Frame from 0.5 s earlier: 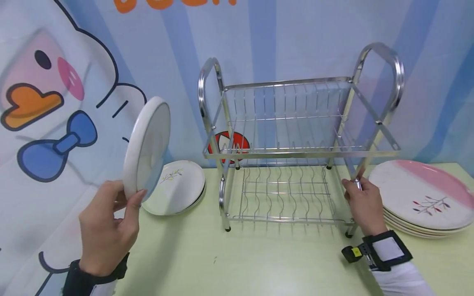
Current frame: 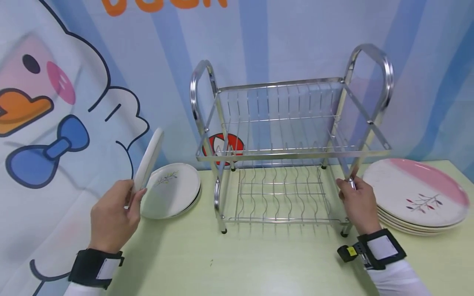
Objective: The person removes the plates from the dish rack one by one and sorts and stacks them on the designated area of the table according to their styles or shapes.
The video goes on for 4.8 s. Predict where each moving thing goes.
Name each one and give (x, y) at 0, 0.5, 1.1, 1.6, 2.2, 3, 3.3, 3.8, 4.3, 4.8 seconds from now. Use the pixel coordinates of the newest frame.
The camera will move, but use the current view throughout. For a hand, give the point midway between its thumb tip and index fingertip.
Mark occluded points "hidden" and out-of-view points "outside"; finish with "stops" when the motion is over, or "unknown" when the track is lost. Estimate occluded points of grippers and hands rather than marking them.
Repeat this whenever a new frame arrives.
small white and blue plate with leaf pattern: (147, 164) (157, 169) (163, 179) (164, 185) stops
left hand: (147, 187) (156, 189) (167, 194) (176, 202) (183, 205) (189, 204) (195, 203) (212, 187) (222, 177) (222, 178)

